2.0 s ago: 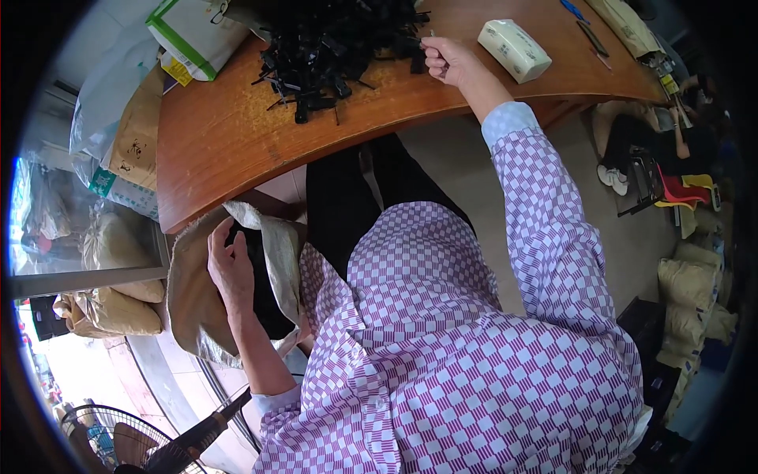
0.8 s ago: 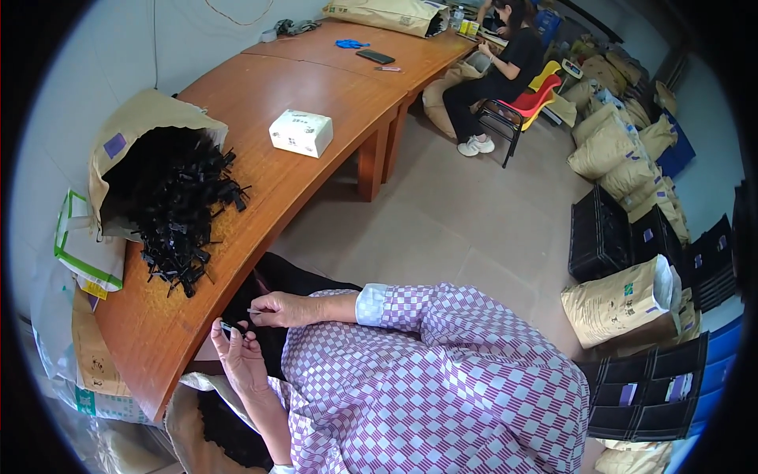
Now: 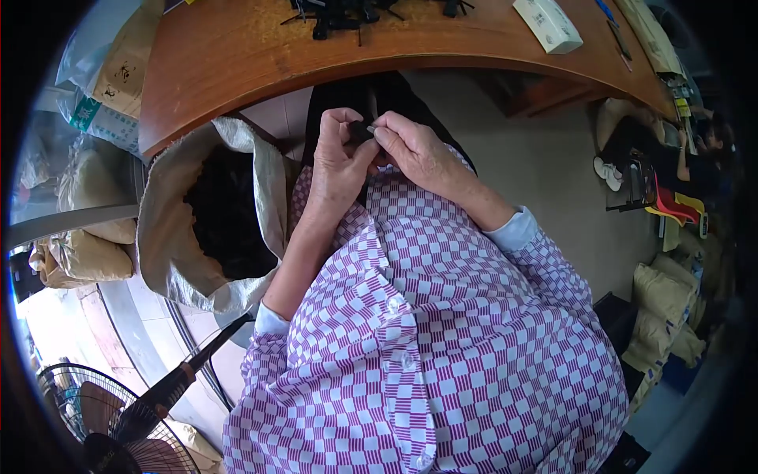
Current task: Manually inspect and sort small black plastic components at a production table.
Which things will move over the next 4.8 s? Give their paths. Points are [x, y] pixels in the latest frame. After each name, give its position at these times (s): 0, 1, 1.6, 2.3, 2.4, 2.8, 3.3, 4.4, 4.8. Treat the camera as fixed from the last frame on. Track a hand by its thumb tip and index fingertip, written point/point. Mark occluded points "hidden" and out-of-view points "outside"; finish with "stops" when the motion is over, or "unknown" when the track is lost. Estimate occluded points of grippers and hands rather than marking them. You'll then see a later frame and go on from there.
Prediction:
small metal trimming blade: [372, 128] [379, 111] [393, 111] [346, 120] [343, 120] [337, 121] [458, 11] [379, 85] [341, 131]
small black plastic component: [359, 132] [344, 117] [375, 138] [336, 115] [337, 115] [334, 121] [210, 161] hidden hidden
small black plastic component: [451, 7] [451, 7] [451, 7] [451, 7] [451, 7] [451, 7] [454, 9] [330, 150] [318, 129]
left hand: [374, 140]/[359, 120] [353, 123]/[345, 104] [365, 134]/[379, 109] [339, 132]/[335, 101] [341, 133]/[336, 101] [337, 136]/[333, 103] [213, 165]/[207, 144] [323, 133]/[347, 120] [342, 142]/[333, 112]
right hand: [380, 129]/[378, 137] [380, 119]/[374, 121] [387, 126]/[378, 126] [351, 116]/[334, 112] [349, 116]/[330, 112] [340, 121]/[326, 115] [441, 20]/[452, 15] [367, 129]/[338, 119] [343, 130]/[334, 123]

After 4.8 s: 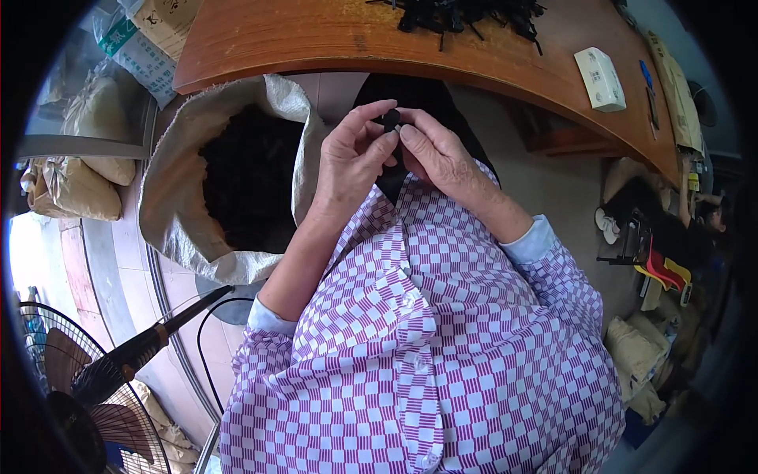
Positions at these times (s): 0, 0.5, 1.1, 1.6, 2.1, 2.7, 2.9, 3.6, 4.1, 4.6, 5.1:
small metal trimming blade: [398, 128] [403, 125] [439, 109] [421, 119] [390, 132] [439, 48] [454, 25] [443, 30] [448, 72] [438, 106] [418, 108]
small black plastic component: [391, 121] [417, 131] [411, 121] [408, 138] [389, 129] [358, 135] [371, 150] hidden hidden hidden hidden
small black plastic component: hidden hidden hidden hidden hidden hidden hidden [425, 29] [426, 73] [426, 102] [412, 104]
left hand: [397, 139]/[395, 108] [397, 140]/[408, 108] [382, 118]/[387, 95] [404, 156]/[410, 118] [393, 143]/[391, 123] [350, 107]/[357, 116] [359, 120]/[371, 134] [422, 123]/[406, 97] [441, 104]/[414, 59] [429, 116]/[425, 98] [413, 123]/[414, 91]
right hand: [403, 128]/[390, 118] [406, 127]/[391, 120] [425, 119]/[416, 120] [404, 129]/[404, 135] [396, 138]/[390, 144] [431, 46]/[442, 33] [449, 31]/[458, 23] [438, 38]/[448, 38] [434, 82]/[433, 94] [432, 114]/[426, 120] [426, 109]/[407, 99]

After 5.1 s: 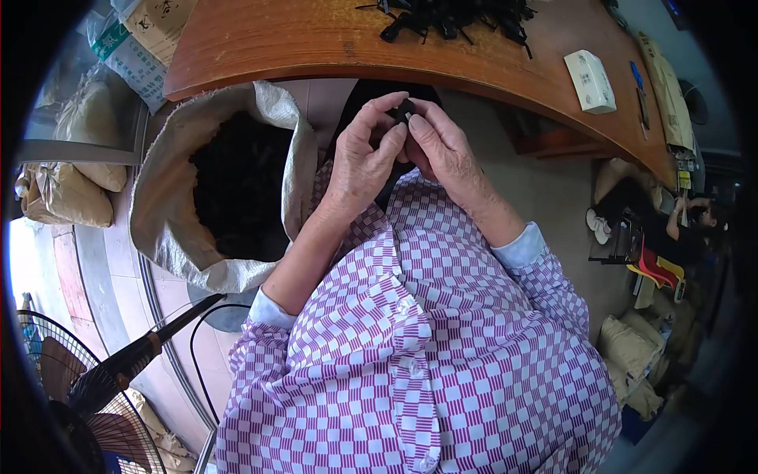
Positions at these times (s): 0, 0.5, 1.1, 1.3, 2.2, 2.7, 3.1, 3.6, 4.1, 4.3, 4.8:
small metal trimming blade: [409, 116] [399, 113] [429, 109] [432, 113] [378, 132] [420, 67] [449, 27] [478, 16] [434, 80] [424, 89] [408, 99]
small black plastic component: [403, 111] [391, 120] [383, 118] [404, 129] [366, 131] [246, 125] hidden hidden hidden hidden hidden
small black plastic component: hidden hidden hidden hidden hidden hidden hidden [458, 34] [406, 91] [406, 104] [393, 106]
left hand: [403, 131]/[404, 99] [390, 128]/[402, 100] [382, 121]/[382, 95] [401, 132]/[405, 106] [377, 143]/[372, 121] [257, 132]/[241, 109] [311, 113]/[304, 82] [400, 57]/[366, 17] [411, 112]/[409, 71] [404, 121]/[408, 81] [395, 121]/[393, 93]
right hand: [416, 117]/[398, 107] [402, 117]/[388, 105] [416, 120]/[405, 120] [419, 125]/[410, 123] [381, 137]/[377, 142] [409, 61]/[412, 41] [437, 27]/[435, 21] [458, 18]/[449, 16] [414, 89]/[413, 82] [403, 100]/[400, 93] [411, 101]/[395, 97]

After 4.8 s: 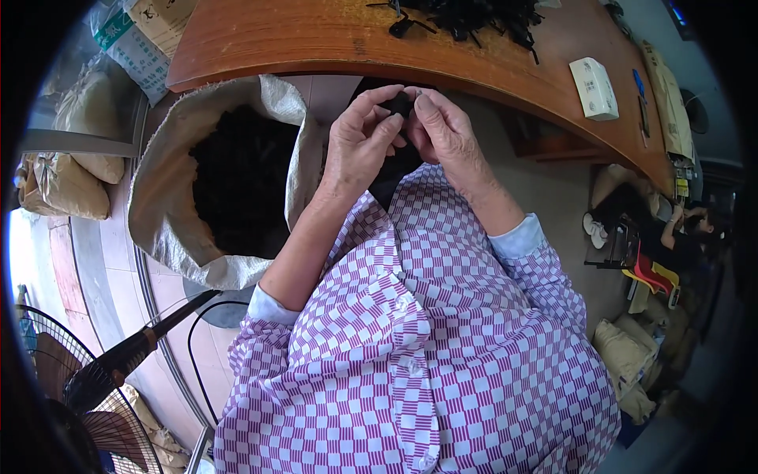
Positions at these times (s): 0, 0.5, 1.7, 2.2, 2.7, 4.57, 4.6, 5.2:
small metal trimming blade: [416, 98] [400, 108] [447, 103] [423, 117] [388, 127] [407, 117] [404, 118] [396, 122]
small black plastic component: [400, 105] [394, 108] [398, 116] [396, 131] [378, 125] hidden hidden hidden
small black plastic component: [400, 26] [400, 26] [400, 26] [400, 26] [400, 26] [390, 118] [388, 118] [387, 124]
left hand: [402, 120]/[401, 92] [397, 124]/[398, 96] [394, 116]/[398, 90] [405, 150]/[407, 115] [389, 139]/[386, 115] [404, 134]/[398, 101] [404, 134]/[397, 102] [392, 139]/[388, 115]
right hand: [419, 101]/[402, 97] [404, 109]/[393, 95] [428, 114]/[418, 109] [406, 128]/[404, 136] [393, 130]/[386, 135] [414, 118]/[406, 128] [412, 120]/[405, 129] [402, 128]/[399, 129]

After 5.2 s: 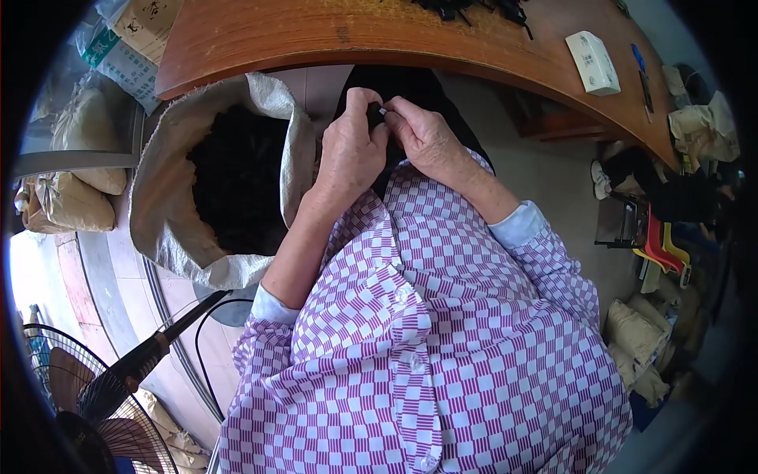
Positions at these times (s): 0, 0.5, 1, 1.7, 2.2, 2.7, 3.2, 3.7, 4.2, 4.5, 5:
small metal trimming blade: [383, 111] [420, 92] [427, 100] [378, 102] [366, 102] [482, 53] [543, 38] [427, 99] [389, 110] [383, 121] [399, 101]
small black plastic component: [374, 114] [366, 98] [406, 128] [371, 99] [362, 102] [250, 103] hidden hidden hidden hidden hidden
small black plastic component: hidden hidden hidden hidden [524, 15] [524, 15] [524, 23] [402, 105] [375, 116] [370, 122] [373, 99]
left hand: [380, 128]/[373, 104] [365, 92]/[366, 74] [400, 120]/[419, 96] [373, 114]/[373, 84] [362, 118]/[363, 83] [254, 112]/[248, 86] [246, 141]/[233, 110] [401, 128]/[387, 62] [390, 130]/[381, 97] [383, 132]/[378, 113] [381, 107]/[380, 86]
right hand: [389, 117]/[387, 117] [406, 101]/[394, 97] [422, 111]/[406, 118] [387, 102]/[368, 94] [371, 105]/[354, 95] [438, 40]/[442, 27] [531, 36]/[534, 48] [419, 108]/[426, 125] [394, 111]/[389, 128] [389, 124]/[388, 131] [402, 107]/[392, 104]

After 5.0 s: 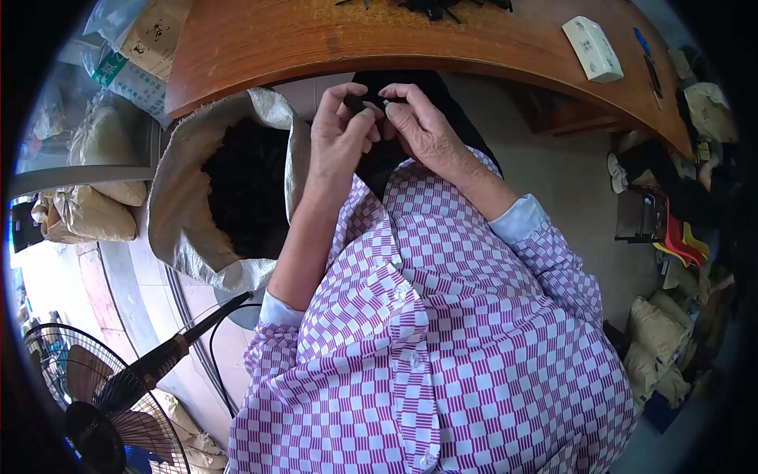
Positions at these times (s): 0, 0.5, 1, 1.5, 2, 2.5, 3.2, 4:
small metal trimming blade: [386, 103] [406, 99] [393, 110] [377, 113] [367, 106] [398, 40] outside [388, 14]
small black plastic component: [355, 104] [354, 122] [370, 144] [365, 113] [362, 103] [243, 150] hidden hidden
small black plastic component: hidden hidden hidden hidden hidden hidden outside [377, 16]
left hand: [369, 111]/[366, 91] [343, 117]/[349, 96] [371, 135]/[390, 115] [368, 126]/[370, 98] [362, 125]/[364, 90] [252, 161]/[246, 135] outside [394, 26]/[381, 6]
right hand: [389, 109]/[381, 107] [386, 117]/[386, 111] [382, 131]/[374, 128] [386, 113]/[367, 109] [372, 109]/[354, 101] [380, 24]/[388, 5] outside [395, 11]/[390, 18]

